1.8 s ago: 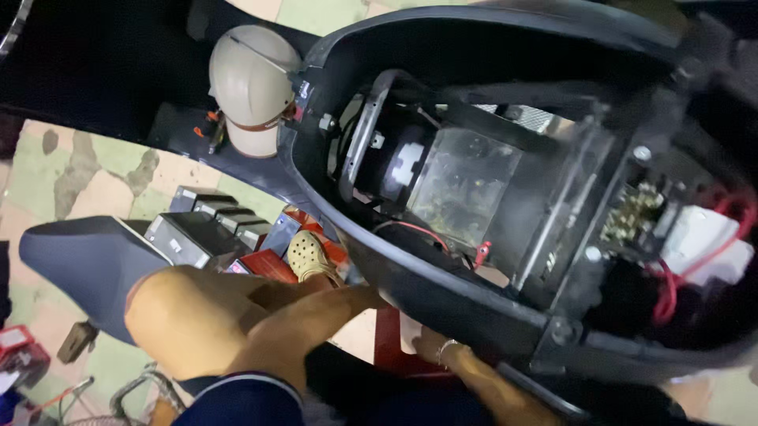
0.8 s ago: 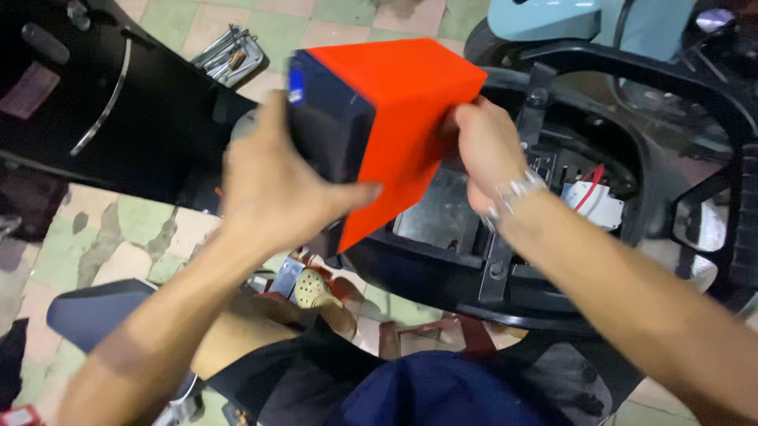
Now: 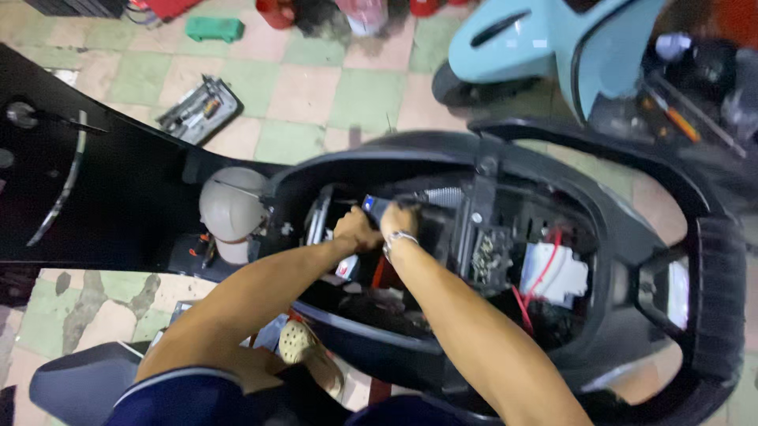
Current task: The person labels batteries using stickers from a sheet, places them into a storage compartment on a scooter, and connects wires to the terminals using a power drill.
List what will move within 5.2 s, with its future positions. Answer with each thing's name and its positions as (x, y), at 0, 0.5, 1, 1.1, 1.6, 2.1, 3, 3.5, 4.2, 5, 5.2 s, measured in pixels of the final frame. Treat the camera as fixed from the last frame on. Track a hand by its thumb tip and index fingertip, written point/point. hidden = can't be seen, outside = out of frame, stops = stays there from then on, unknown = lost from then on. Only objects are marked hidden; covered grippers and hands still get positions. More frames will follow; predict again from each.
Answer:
left hand: (387, 241)/(353, 213) (365, 261)/(354, 242) (314, 231)/(314, 233) (304, 236)/(305, 238) (292, 263)/(293, 262) (250, 233)/(256, 229) (297, 269)/(290, 270) (288, 302)/(289, 296) (293, 296)/(287, 294) (288, 312)/(291, 308) (290, 309)/(292, 306)
right hand: (396, 201)/(420, 203) (348, 192)/(369, 165) (366, 410)/(389, 415) (367, 417)/(395, 423) (367, 415)/(391, 422) (320, 344)/(333, 341) (302, 314)/(312, 307) (303, 304)/(302, 298) (300, 303)/(302, 292) (305, 320)/(300, 312) (314, 310)/(314, 303)

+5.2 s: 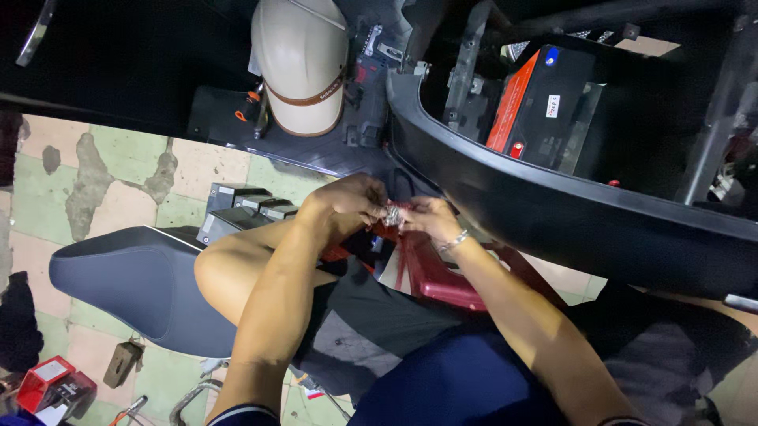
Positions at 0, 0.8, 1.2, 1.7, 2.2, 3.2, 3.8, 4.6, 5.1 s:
small plastic bag of screws: (394, 215) (395, 209) (392, 217) (392, 221) (376, 191) (382, 176) (384, 176) (381, 181) (409, 214)
left hand: (385, 216)/(385, 211) (386, 219)/(389, 212) (396, 215)/(385, 213) (388, 210)/(386, 206) (367, 177)/(368, 182) (372, 166)/(367, 177) (351, 168)/(346, 170) (374, 168)/(366, 176) (408, 211)/(401, 208)
right hand: (403, 215)/(399, 206) (408, 203)/(405, 198) (398, 210)/(399, 203) (396, 210)/(400, 201) (382, 183)/(383, 182) (389, 170)/(385, 179) (392, 176)/(389, 172) (387, 186)/(391, 182) (417, 239)/(414, 235)

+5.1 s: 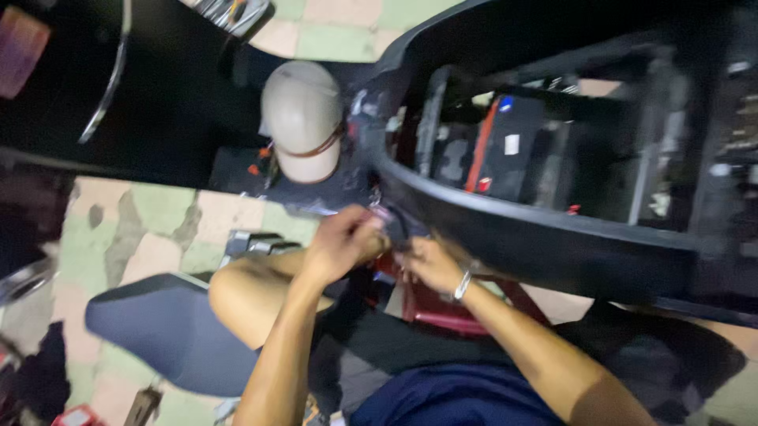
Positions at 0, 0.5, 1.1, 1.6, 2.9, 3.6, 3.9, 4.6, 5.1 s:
small plastic bag of screws: (377, 221) (502, 149) (502, 149) (502, 149) hidden hidden hidden hidden hidden
cordless drill with long bit: hidden hidden hidden hidden (310, 108) outside outside outside outside
left hand: (378, 222)/(374, 222) (433, 118)/(422, 101) (373, 210)/(362, 212) (340, 179)/(334, 187) (343, 187)/(294, 183) (473, 175)/(480, 155) (518, 133)/(538, 122) (548, 76)/(559, 81) (579, 86)/(574, 99)
right hand: (399, 257)/(397, 255) (411, 274)/(416, 269) (425, 277)/(427, 275) (499, 221)/(475, 207) (477, 232)/(462, 200) (707, 305)/(704, 251) (700, 320)/(688, 261) (685, 324)/(664, 300) (719, 316)/(683, 285)

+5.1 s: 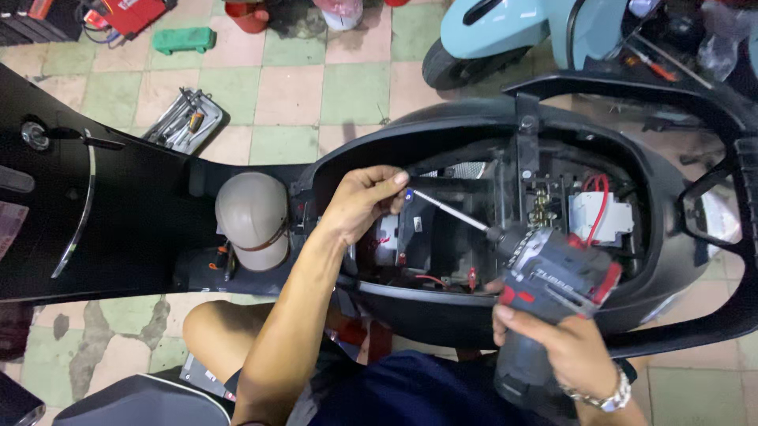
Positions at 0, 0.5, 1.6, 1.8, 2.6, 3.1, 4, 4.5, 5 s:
cordless drill with long bit: (551, 284) (575, 263) (571, 203) (570, 187) (459, 163) (455, 163) (439, 154) (434, 153) (423, 152)
black battery cable: hidden hidden (391, 178) (388, 179) (408, 184) (406, 184) (408, 184) (408, 183) hidden
left hand: (401, 175)/(407, 180) (385, 195)/(388, 193) (397, 180)/(391, 181) (389, 189)/(375, 181) (405, 186)/(402, 185) (403, 185)/(399, 187) (402, 187)/(401, 182) (407, 182)/(407, 180) (412, 187)/(406, 180)
right hand: (504, 309)/(491, 292) (528, 290)/(514, 272) (526, 245)/(519, 231) (525, 236)/(521, 221) (452, 205)/(459, 202) (451, 201)/(461, 202) (440, 190)/(445, 181) (443, 189)/(452, 189) (440, 187)/(454, 188)

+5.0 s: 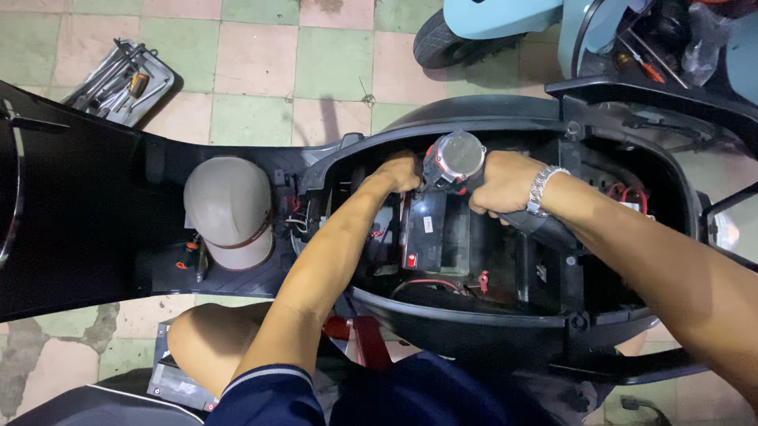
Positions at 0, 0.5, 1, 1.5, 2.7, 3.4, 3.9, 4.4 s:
cordless drill with long bit: (459, 166) (459, 166) (449, 164) (534, 233) (507, 350) (512, 339) (517, 346) (512, 339)
white jumper wire with red cap: hidden hidden hidden hidden hidden (287, 232) (217, 211) (254, 232)
left hand: (419, 186)/(412, 176) (417, 186)/(413, 177) (419, 188)/(413, 178) (386, 194)/(381, 186) (306, 258)/(288, 266) (264, 254)/(261, 256) (221, 253)/(228, 250) (273, 257)/(273, 258)
right hand: (478, 206)/(491, 208) (482, 206)/(494, 206) (482, 196)/(495, 191) (516, 290)/(543, 303) (460, 366)/(452, 339) (472, 355)/(456, 333) (478, 356)/(461, 336) (472, 355)/(454, 336)

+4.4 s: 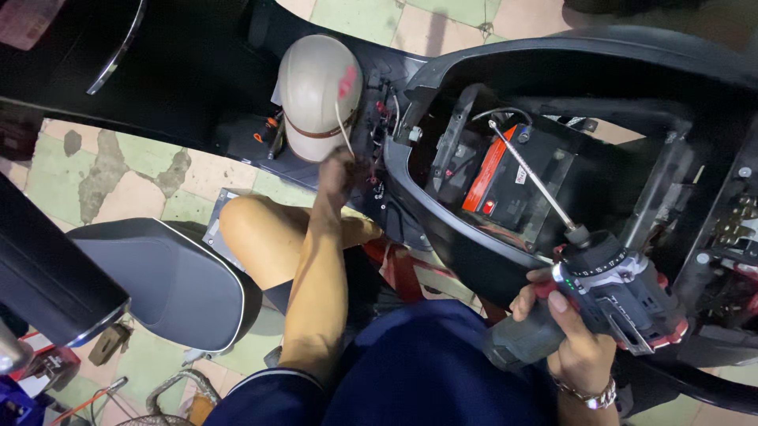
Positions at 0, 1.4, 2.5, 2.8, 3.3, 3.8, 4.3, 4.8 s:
cordless drill with long bit: (610, 298) (581, 312) (575, 330) (604, 322) (609, 314) (618, 316) (612, 314) (608, 310)
white jumper wire with red cap: (341, 121) (287, 144) (337, 144) (327, 117) (348, 140) (348, 140) (338, 143) (336, 127)
left hand: (351, 154)/(350, 154) (345, 169)/(345, 163) (400, 185)/(410, 186) (354, 136)/(350, 140) (369, 173)/(357, 172) (369, 174)/(345, 169) (326, 135)/(319, 136) (315, 115)/(313, 106)
right hand: (554, 299)/(534, 277) (519, 316)/(517, 296) (509, 337)/(511, 312) (531, 328)/(527, 308) (545, 322)/(539, 301) (551, 321)/(545, 298) (544, 321)/(537, 298) (543, 322)/(536, 300)

